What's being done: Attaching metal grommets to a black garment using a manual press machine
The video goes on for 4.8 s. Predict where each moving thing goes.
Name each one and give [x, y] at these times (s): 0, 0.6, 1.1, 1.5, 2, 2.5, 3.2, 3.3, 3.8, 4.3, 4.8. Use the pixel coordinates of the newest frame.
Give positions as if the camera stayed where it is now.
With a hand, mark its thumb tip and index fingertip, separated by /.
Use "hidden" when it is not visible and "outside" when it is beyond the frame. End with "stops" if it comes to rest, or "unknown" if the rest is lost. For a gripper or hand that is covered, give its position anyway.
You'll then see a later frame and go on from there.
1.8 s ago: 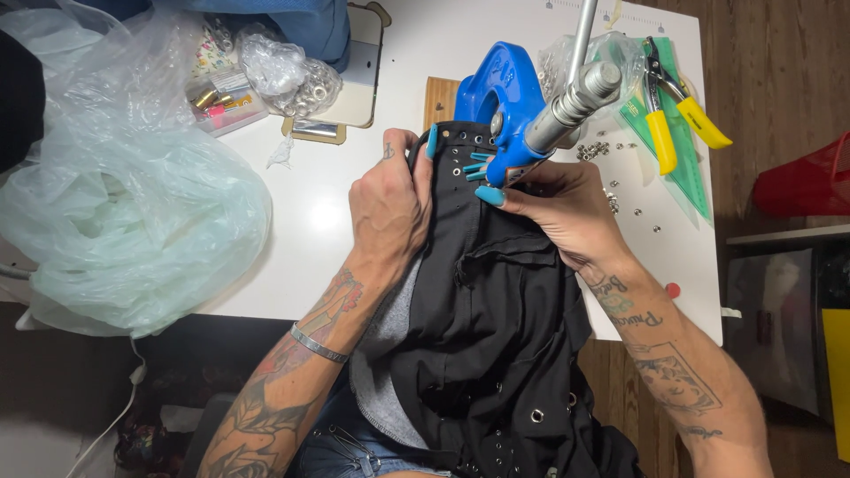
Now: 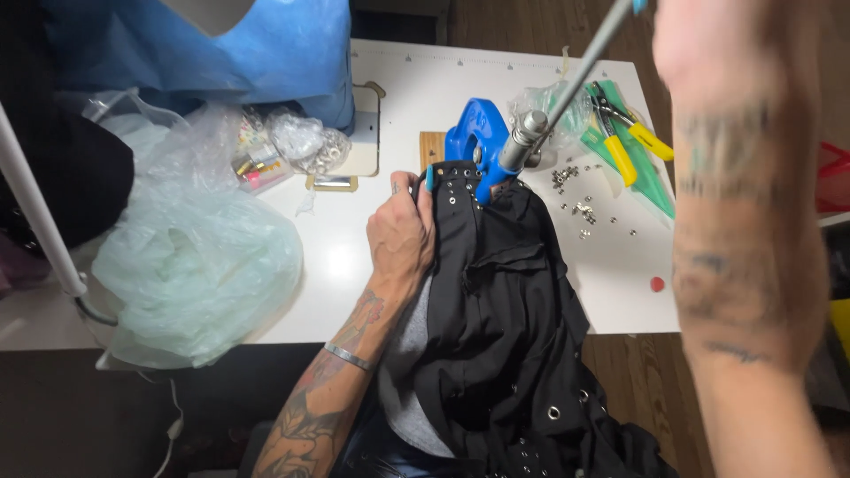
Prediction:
black garment with grommets: [498, 312] [497, 307] [505, 308] [505, 305] [507, 304] [540, 344] [535, 345] [529, 341] [516, 347] [525, 354] [530, 346]
press lever with blue grip: hidden [582, 199] [541, 61] [549, 56] stops
small metal grommet: hidden hidden hidden hidden hidden hidden hidden [593, 222] [479, 209] hidden hidden
left hand: [427, 187]/[418, 192] [429, 181]/[420, 186] [431, 177]/[421, 180] [426, 167]/[422, 171] [433, 164]/[431, 171] [453, 245]/[448, 261] [452, 251]/[448, 267] [453, 250]/[449, 263] [450, 254]/[446, 268] [462, 241]/[469, 249] [458, 209]/[462, 231]

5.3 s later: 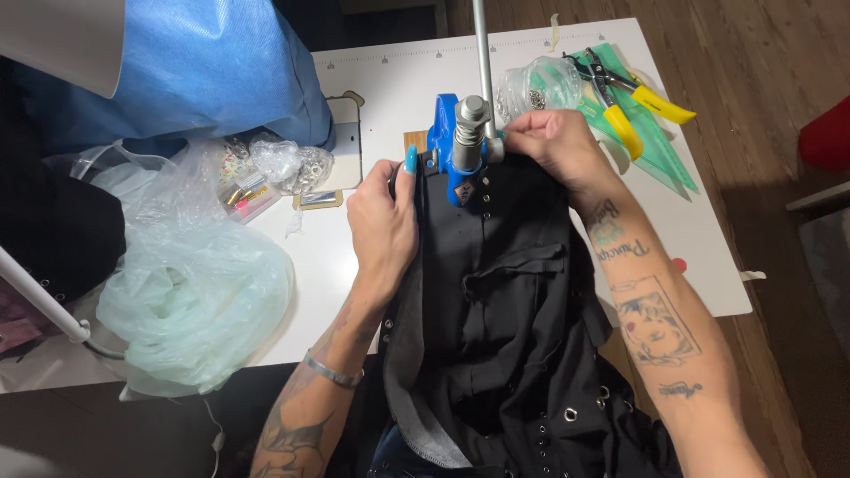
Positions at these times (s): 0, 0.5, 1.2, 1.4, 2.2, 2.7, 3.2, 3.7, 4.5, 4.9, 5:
black garment with grommets: [502, 319] [495, 305] [497, 301] [492, 297] [505, 308] [498, 304] [494, 299] [490, 302] [468, 314] [473, 310] [474, 309]
thin metal grommet washer: hidden hidden hidden hidden hidden [586, 211] [613, 277] [620, 315] hidden hidden hidden
left hand: [407, 166]/[411, 178] [407, 165]/[415, 182] [406, 176]/[410, 189] [406, 178]/[409, 189] [411, 181]/[407, 190] [409, 180]/[406, 190] [408, 179]/[405, 189] [406, 181]/[402, 187] [398, 183]/[399, 190] stops
right hand: [489, 144]/[495, 143] [489, 139]/[492, 125] [494, 135]/[500, 118] [555, 130]/[562, 112] [585, 256]/[587, 218] [601, 274]/[592, 231] [616, 306]/[615, 270] [623, 321]/[621, 318] [458, 199]/[464, 204] [445, 212]/[447, 204] [445, 212]/[446, 202]

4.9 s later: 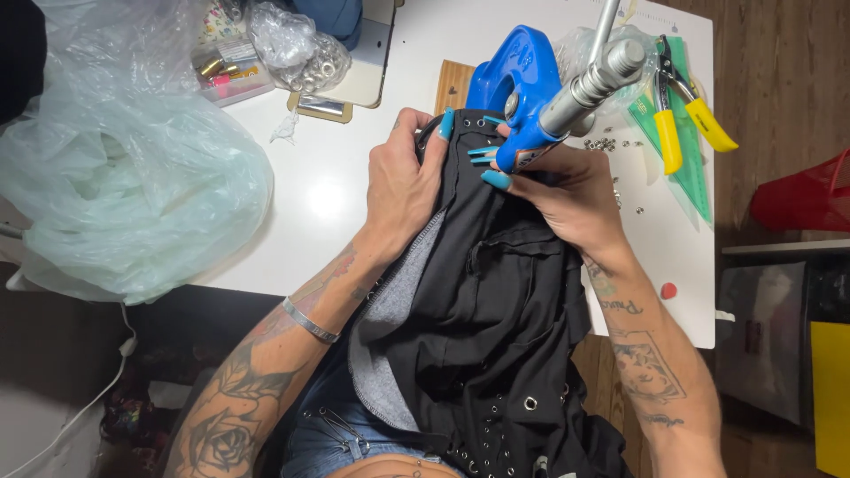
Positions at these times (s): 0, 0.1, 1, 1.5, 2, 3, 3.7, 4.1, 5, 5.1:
black garment with grommets: [485, 295] [486, 294] [483, 297] [487, 300] [483, 299] [499, 301] [528, 285] [516, 344] [495, 337] [490, 339]
press lever with blue grip: [606, 19] [606, 19] [606, 19] [638, 52] [713, 130] [610, 10] [608, 28] stops
left hand: [444, 124]/[437, 136] [444, 126]/[438, 138] [445, 127]/[438, 139] [440, 126]/[436, 142] [434, 124]/[433, 136] [444, 121]/[439, 134] [467, 105]/[456, 122] [403, 236]/[377, 271] [405, 258]/[378, 282] [402, 260]/[386, 275]

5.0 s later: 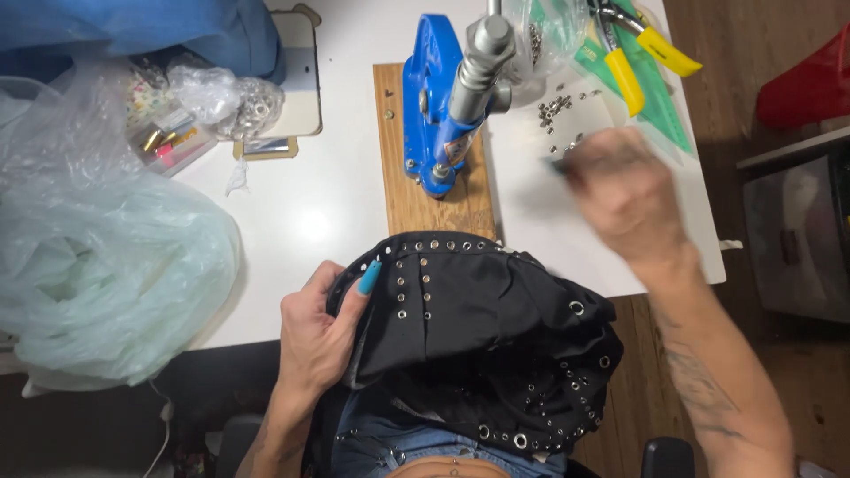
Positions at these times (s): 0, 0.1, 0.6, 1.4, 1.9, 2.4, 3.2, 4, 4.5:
black garment with grommets: [478, 332] [474, 334] [462, 332] [473, 310] [478, 290] [470, 252] [462, 263] [475, 266] [474, 262]
small metal grommet: hidden [486, 175] [421, 177] hidden hidden hidden hidden hidden hidden
left hand: [369, 278]/[351, 308] [367, 281]/[358, 298] [359, 281]/[352, 300] [326, 193]/[336, 224] [345, 149]/[348, 186] [335, 87]/[340, 124] [347, 109]/[347, 139] [355, 111]/[355, 125] [358, 109]/[356, 137]
right hand: [554, 167]/[569, 160] [504, 170]/[513, 171] [426, 160]/[429, 162] [558, 165]/[549, 173] [567, 144]/[571, 146] [551, 83]/[566, 92] [517, 117]/[552, 95] [583, 197]/[588, 179] [593, 206]/[584, 164]

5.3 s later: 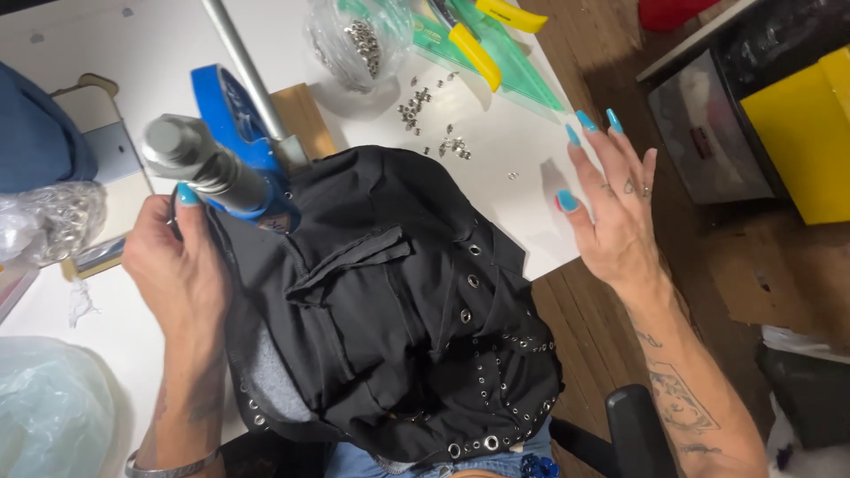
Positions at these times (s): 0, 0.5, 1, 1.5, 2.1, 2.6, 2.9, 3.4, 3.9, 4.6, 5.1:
black garment with grommets: [385, 303] [384, 305] [382, 305] [382, 307] [385, 304] [384, 306] [385, 300] [386, 304] [373, 319] [352, 326] [349, 328]
thin metal grommet washer: [514, 175] [514, 175] [514, 175] hidden hidden hidden [562, 250] [557, 277] hidden hidden hidden
left hand: [182, 186]/[198, 227] [182, 185]/[196, 233] [181, 183]/[195, 234] [182, 186]/[197, 235] [184, 182]/[200, 229] [187, 186]/[197, 234] [189, 185]/[191, 240] [188, 186]/[193, 239] [177, 200]/[193, 220] [162, 207]/[190, 229] [162, 206]/[192, 231]
right hand: [568, 201]/[570, 150] [500, 210]/[491, 162] [509, 208]/[516, 148] [500, 214]/[498, 161] [522, 236]/[531, 174] [544, 261]/[532, 218] [557, 272]/[561, 234] [562, 267]/[557, 270] [369, 229]/[362, 232] [271, 256]/[268, 246] [266, 250]/[257, 241]

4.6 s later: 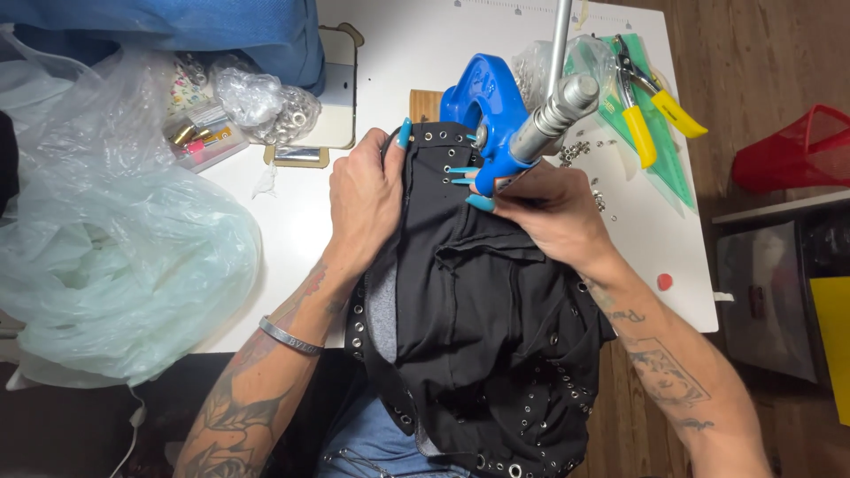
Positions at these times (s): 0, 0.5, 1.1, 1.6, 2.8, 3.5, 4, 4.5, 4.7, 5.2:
black garment with grommets: [481, 295] [477, 296] [483, 294] [487, 295] [484, 309] [490, 265] [499, 248] [493, 244] stops
press lever with blue grip: [562, 27] [562, 27] [562, 27] hidden outside outside stops
left hand: [396, 136]/[394, 163] [396, 136]/[395, 165] [399, 133]/[392, 164] [397, 132]/[388, 163] [396, 141]/[388, 176] [410, 131]/[397, 174] [409, 123]/[397, 167] stops
right hand: [476, 206]/[482, 197] [471, 200]/[474, 189] [563, 158]/[559, 129] unknown

